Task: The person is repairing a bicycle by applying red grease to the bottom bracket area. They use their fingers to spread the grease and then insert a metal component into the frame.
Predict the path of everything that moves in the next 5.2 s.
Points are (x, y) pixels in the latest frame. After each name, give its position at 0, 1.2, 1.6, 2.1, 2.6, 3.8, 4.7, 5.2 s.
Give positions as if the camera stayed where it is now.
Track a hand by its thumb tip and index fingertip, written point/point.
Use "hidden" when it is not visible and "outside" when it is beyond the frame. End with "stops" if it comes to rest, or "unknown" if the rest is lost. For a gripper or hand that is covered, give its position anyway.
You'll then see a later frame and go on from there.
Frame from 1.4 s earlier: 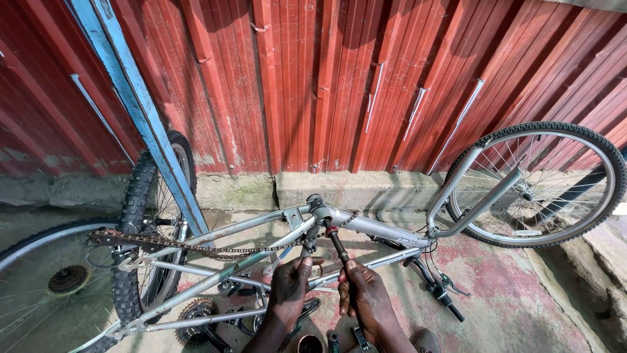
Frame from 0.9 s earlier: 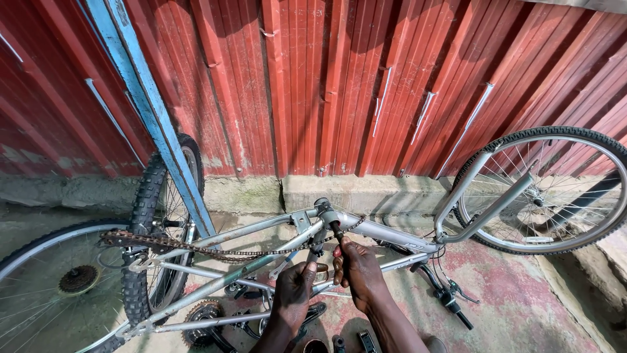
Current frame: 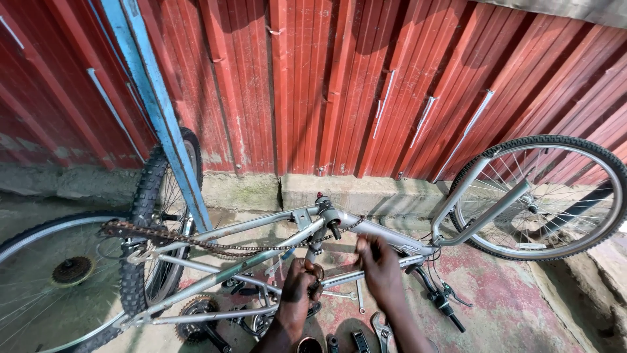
dark threaded bearing cup: (313, 269) (312, 268) (326, 266) (337, 278) (338, 279) (348, 289) (339, 283) (336, 282)
left hand: (314, 278)/(314, 270) (314, 280)/(314, 267) (321, 274)/(331, 258) (330, 276)/(340, 273) (335, 281)/(343, 273) (341, 308)/(349, 271) (341, 291)/(346, 277) (336, 297)/(345, 268)
right hand: (356, 243)/(355, 239) (397, 194)/(350, 190) (419, 284)/(354, 274) (375, 333)/(362, 274) (389, 313)/(375, 257) (349, 303)/(379, 261) (343, 310)/(367, 269) (375, 298)/(368, 268)

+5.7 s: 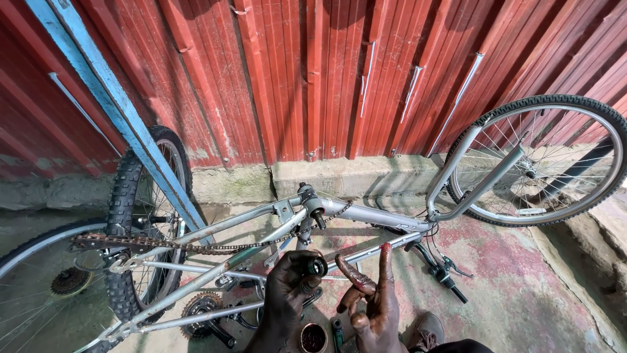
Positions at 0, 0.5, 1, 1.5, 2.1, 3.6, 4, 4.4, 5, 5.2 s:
dark threaded bearing cup: (316, 267) (322, 271) (323, 273) (325, 277) (343, 292) (320, 274) (319, 271) (319, 268) (333, 283) (341, 278)
left hand: (319, 280)/(316, 257) (321, 280)/(322, 268) (324, 285)/(326, 271) (324, 283)/(328, 268) (337, 295)/(347, 285) (317, 280)/(319, 269) (317, 280)/(318, 263) (316, 281)/(317, 260) (320, 276)/(326, 284) (321, 280)/(322, 278)
right hand: (358, 315)/(389, 248) (362, 337)/(387, 252) (340, 333)/(376, 252) (401, 267)/(397, 242) (387, 330)/(374, 236) (364, 315)/(322, 276) (389, 295)/(329, 286) (388, 295)/(326, 291) (330, 297)/(359, 245) (338, 291)/(367, 241)

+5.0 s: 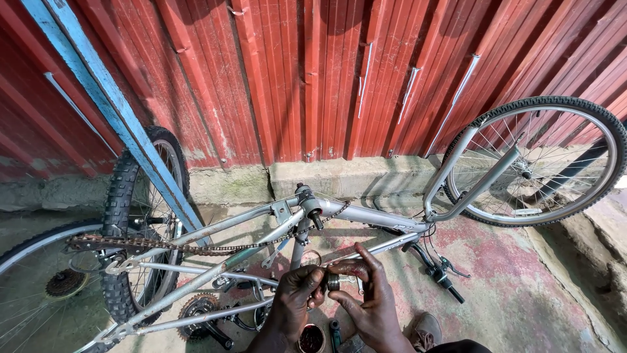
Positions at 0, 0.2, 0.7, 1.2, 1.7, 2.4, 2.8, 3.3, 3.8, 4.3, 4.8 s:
dark threaded bearing cup: (333, 281) (340, 276) (334, 279) (337, 278) (335, 281) (332, 285) (291, 258) (291, 256) (299, 256) (302, 270) (307, 265)
left hand: (320, 274)/(325, 282) (321, 279)/(322, 277) (326, 288)/(331, 273) (333, 300)/(333, 274) (333, 297)/(334, 279) (330, 295)/(328, 274) (289, 267)/(286, 249) (292, 268)/(289, 247) (298, 267)/(300, 249) (307, 271)/(305, 268) (310, 273)/(310, 267)
right hand: (330, 295)/(359, 243) (337, 289)/(367, 240) (330, 294)/(354, 247) (334, 291)/(355, 245) (336, 290)/(349, 250) (348, 273)/(355, 248) (324, 271)/(344, 246) (303, 308)/(333, 281) (369, 286)/(347, 278) (377, 282)/(346, 273) outside/(325, 334)

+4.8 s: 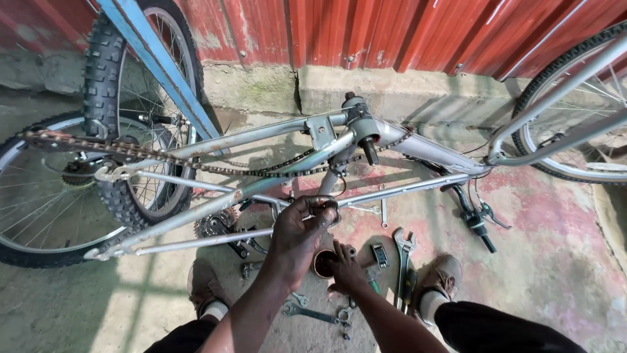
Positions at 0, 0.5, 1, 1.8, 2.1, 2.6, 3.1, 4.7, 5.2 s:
dark threaded bearing cup: (328, 207) (328, 203) (324, 198) (345, 226) (345, 235) (346, 235) (352, 236) (337, 216) (335, 225)
left hand: (331, 218)/(331, 209) (328, 210)/(329, 199) (321, 211)/(323, 197) (334, 227)/(342, 214) (335, 224)/(344, 228) (338, 230)/(343, 220) (345, 250)/(345, 216) (326, 250)/(335, 232) (325, 224)/(334, 213)
right hand: (331, 289)/(327, 260) (315, 274)/(323, 251) (326, 248)/(336, 240) (360, 266)/(353, 240) (348, 271)/(349, 244) (353, 277)/(363, 243) (348, 265)/(372, 226) outside/(347, 327) (341, 289)/(334, 227)

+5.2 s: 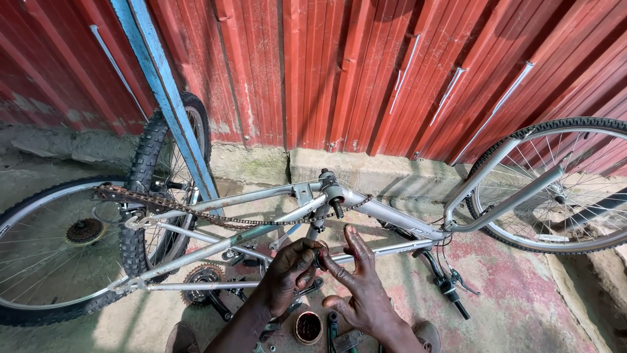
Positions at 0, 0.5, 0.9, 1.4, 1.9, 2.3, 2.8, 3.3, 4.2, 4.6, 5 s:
dark threaded bearing cup: (320, 257) (318, 259) (318, 259) (318, 263) (309, 250) (304, 244) (309, 249) (309, 249) (315, 246) (327, 256) (328, 256)
caged ball bearing ring: hidden hidden hidden hidden hidden (306, 275) (312, 282) (314, 283) (330, 263) (333, 257) (330, 257)
thin metal lock ring: hidden hidden hidden hidden (299, 283) (304, 276) (309, 283) (309, 281) (313, 277) (316, 284) (317, 286)
left hand: (312, 255)/(319, 248) (313, 253)/(321, 253) (310, 252)/(322, 254) (311, 250)/(323, 267) (299, 241)/(315, 251) (291, 239)/(311, 248) (295, 242)/(326, 245) (294, 244)/(321, 248) (301, 242)/(323, 244) (315, 250)/(332, 248) (317, 251)/(332, 253)
right hand: (323, 301)/(319, 255) (322, 299)/(319, 264) (337, 294)/(324, 265) (331, 302)/(322, 265) (329, 293)/(336, 263) (318, 292)/(320, 271) (312, 295)/(323, 259) (317, 297)/(326, 258) (328, 276)/(349, 240) (332, 271)/(345, 235) (330, 270)/(353, 229)

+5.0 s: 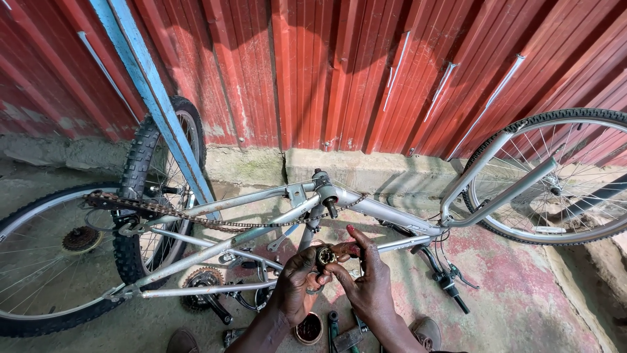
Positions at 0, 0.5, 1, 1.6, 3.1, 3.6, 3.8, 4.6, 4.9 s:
dark threaded bearing cup: (324, 256) (323, 257) (319, 251) (317, 252) (317, 247) (311, 239) stops
caged ball bearing ring: (326, 257) (326, 258) (320, 251) (318, 252) (319, 247) (311, 238) stops
thin metal lock ring: (313, 286) (314, 287) (311, 281) (310, 282) hidden hidden (304, 268) stops
left hand: (312, 251)/(328, 252) (314, 252)/(328, 247) (308, 247)/(324, 243) (306, 248)/(322, 245) (305, 244)/(316, 239) (298, 237)/(310, 230) stops
right hand: (326, 270)/(348, 228) (331, 267)/(348, 228) (328, 270)/(352, 229) (321, 288)/(332, 239) (316, 292)/(311, 253) (335, 262)/(333, 249) (338, 257)/(334, 246) (351, 252)/(341, 244) (351, 252)/(342, 245)

